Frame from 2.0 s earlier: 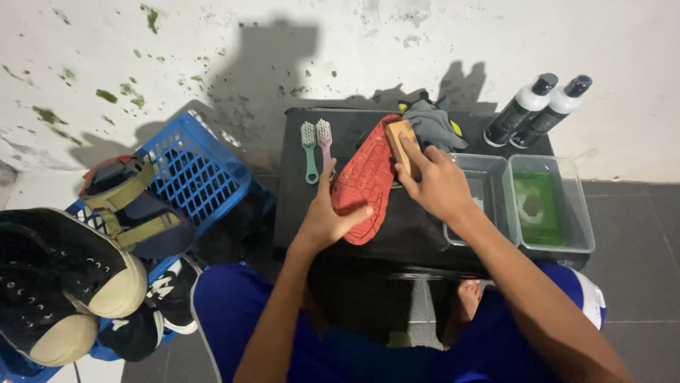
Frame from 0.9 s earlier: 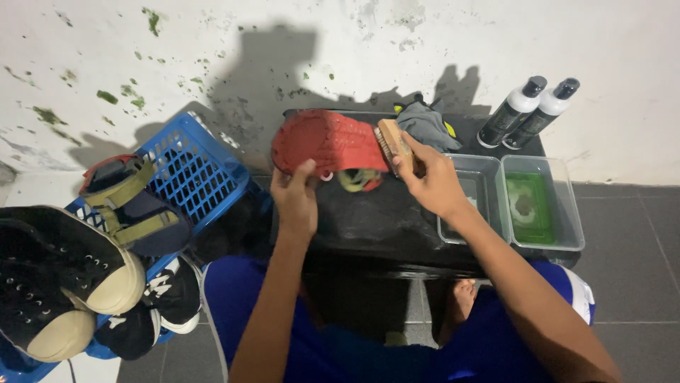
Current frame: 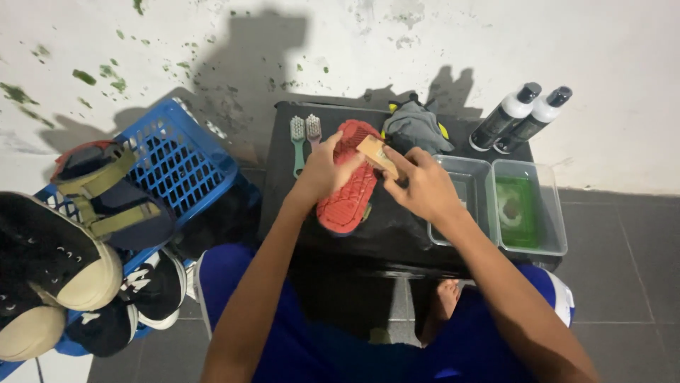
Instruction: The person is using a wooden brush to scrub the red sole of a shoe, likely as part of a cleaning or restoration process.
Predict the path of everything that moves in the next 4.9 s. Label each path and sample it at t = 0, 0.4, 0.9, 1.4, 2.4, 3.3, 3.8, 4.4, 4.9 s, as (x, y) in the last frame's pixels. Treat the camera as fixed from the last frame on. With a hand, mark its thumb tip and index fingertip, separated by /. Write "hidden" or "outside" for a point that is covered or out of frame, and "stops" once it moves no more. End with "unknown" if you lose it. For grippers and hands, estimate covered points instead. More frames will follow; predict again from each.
red-soled sandal: (350, 181) (353, 179) (370, 186) (373, 189) (379, 192) (369, 202) stops
wooden scrub brush: (377, 155) (378, 152) (388, 156) (392, 158) (529, 190) (415, 164) (388, 155) (390, 147) (377, 166)
left hand: (368, 158)/(342, 133) (348, 161)/(329, 158) (360, 164)/(358, 169) (365, 169)/(362, 149) (366, 165)/(378, 156) (337, 173)/(349, 163) (357, 161)/(369, 145) (356, 162)/(365, 151) (359, 159)/(368, 154)
right hand: (386, 173)/(387, 150) (382, 170)/(391, 151) (388, 173)/(396, 150) (392, 178)/(393, 148) (529, 199)/(543, 205) (420, 186)/(423, 155) (393, 168)/(381, 150) (398, 169)/(389, 147) (382, 184)/(374, 167)

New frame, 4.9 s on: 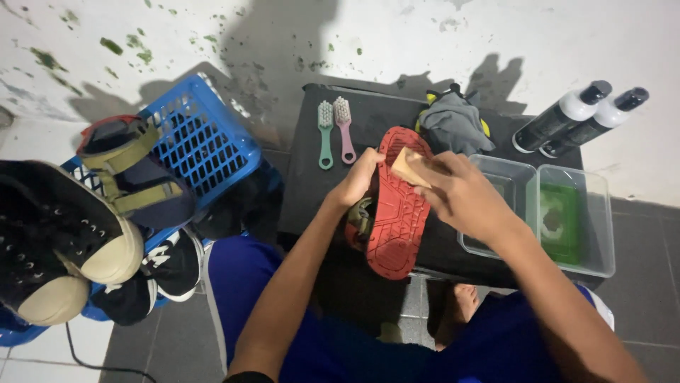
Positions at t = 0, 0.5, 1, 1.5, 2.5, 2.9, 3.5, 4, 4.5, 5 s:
wooden scrub brush: (414, 169) (416, 158) (429, 153) (406, 170) (430, 152) (435, 152) (417, 175) (426, 168) (440, 156) (427, 177)
left hand: (391, 155)/(399, 149) (404, 129)/(411, 140) (381, 138)/(396, 151) (395, 140)/(400, 145) (394, 142)/(404, 146) (388, 143)/(394, 140) (394, 141)/(397, 137) (388, 144)/(389, 140) (394, 140)/(395, 136) (397, 140)/(400, 136)
right hand: (418, 189)/(411, 170) (418, 179)/(413, 166) (432, 173)/(426, 155) (412, 190)/(403, 179) (433, 173)/(430, 158) (434, 179)/(434, 169) (423, 199)/(420, 188) (431, 195)/(431, 181) (441, 183)/(447, 172) (433, 202)/(430, 190)

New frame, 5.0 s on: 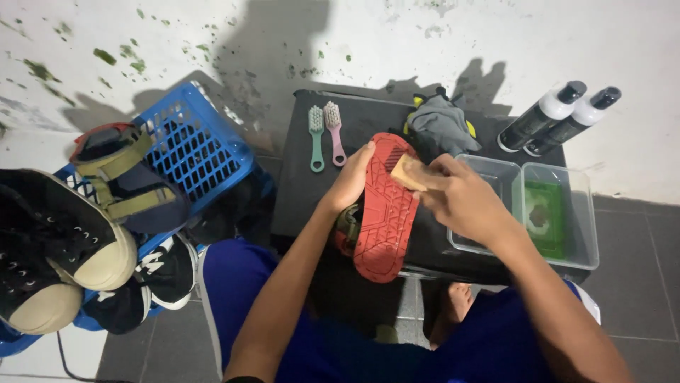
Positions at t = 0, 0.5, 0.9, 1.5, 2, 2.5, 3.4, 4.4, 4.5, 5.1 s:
wooden scrub brush: (412, 174) (428, 161) (427, 165) (422, 166) (415, 167) (405, 170) (409, 166) (399, 162) (409, 151) (417, 150)
left hand: (382, 139)/(386, 136) (376, 142)/(381, 140) (378, 141)/(382, 139) (385, 138)/(389, 136) (381, 138)/(386, 136) (369, 142)/(374, 142) (375, 139)/(378, 140) (381, 139)/(382, 142) stops
right hand: (418, 198)/(416, 187) (434, 185)/(432, 173) (428, 191)/(425, 164) (417, 191)/(424, 166) (405, 191)/(416, 170) (401, 196)/(402, 168) (400, 188)/(406, 161) (395, 180)/(397, 157) (405, 164)/(405, 147) (409, 166)/(416, 139)

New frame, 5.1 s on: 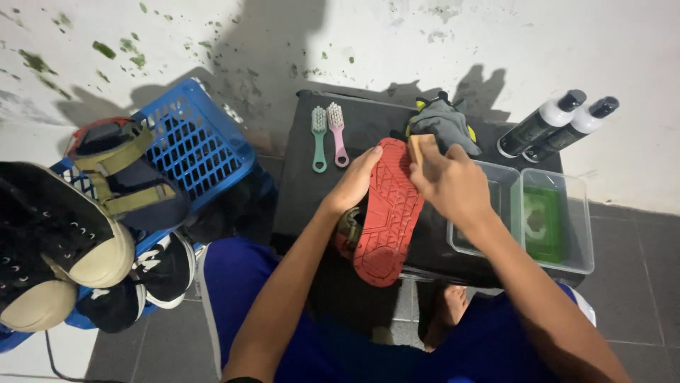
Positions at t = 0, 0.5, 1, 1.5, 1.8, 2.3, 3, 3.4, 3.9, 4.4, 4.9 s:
wooden scrub brush: (424, 153) (408, 160) (399, 161) (413, 144) (410, 146) (411, 146) (412, 140) (415, 140) (409, 144) (400, 158) (400, 145)
left hand: (393, 144)/(395, 143) (389, 142)/(390, 144) (387, 142)/(396, 143) (391, 143)/(396, 142) (399, 158)/(399, 140) (395, 176)/(401, 152) (392, 172)/(400, 154) (393, 173)/(402, 157) (393, 172)/(401, 156) (392, 170)/(403, 155) (389, 173)/(396, 156)
right hand: (416, 168)/(423, 142) (401, 178)/(401, 153) (393, 181)/(395, 156) (408, 159)/(412, 137) (404, 164)/(408, 141) (405, 163)/(407, 139) (408, 156)/(410, 134) (410, 158)/(412, 135) (405, 166)/(405, 145) (396, 178)/(391, 160) (399, 166)/(398, 154)

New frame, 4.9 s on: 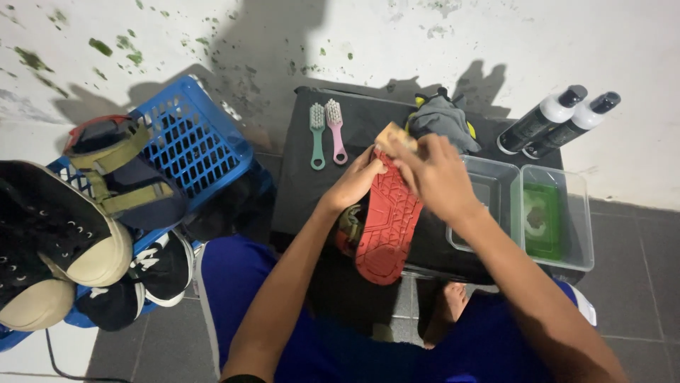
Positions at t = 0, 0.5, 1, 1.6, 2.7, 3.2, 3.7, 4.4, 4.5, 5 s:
wooden scrub brush: (396, 143) (413, 137) (407, 145) (412, 144) (407, 157) (417, 157) (412, 159) (415, 144) (403, 151) (397, 150)
left hand: (386, 170)/(393, 153) (391, 171)/(397, 150) (388, 171)/(395, 155) (393, 187)/(401, 155) (389, 183)/(394, 149) (388, 183)/(395, 149) (386, 181)/(395, 154) (388, 181)/(394, 151) (390, 180)/(396, 150) (393, 177)/(399, 144)
right hand: (396, 163)/(395, 151) (411, 155)/(411, 138) (403, 167)/(402, 149) (409, 163)/(412, 146) (407, 183)/(411, 166) (406, 175)/(416, 154) (402, 181)/(413, 166) (411, 162)/(413, 140) (398, 172)/(399, 151) (393, 173)/(393, 157)

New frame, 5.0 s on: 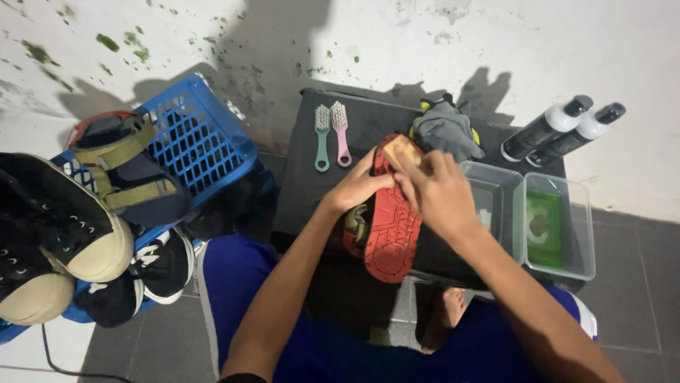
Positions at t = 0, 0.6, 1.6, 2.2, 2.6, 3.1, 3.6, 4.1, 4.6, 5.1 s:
wooden scrub brush: (404, 154) (411, 148) (414, 141) (397, 153) (399, 150) (416, 139) (402, 152) (406, 149) (418, 140) (413, 150)
right hand: (399, 177)/(399, 161) (408, 170)/(408, 152) (413, 161)/(411, 143) (398, 173)/(397, 161) (398, 172)/(397, 157) (415, 163)/(414, 143) (401, 176)/(399, 162) (405, 171)/(405, 157) (417, 160)/(413, 141) (410, 171)/(406, 156)

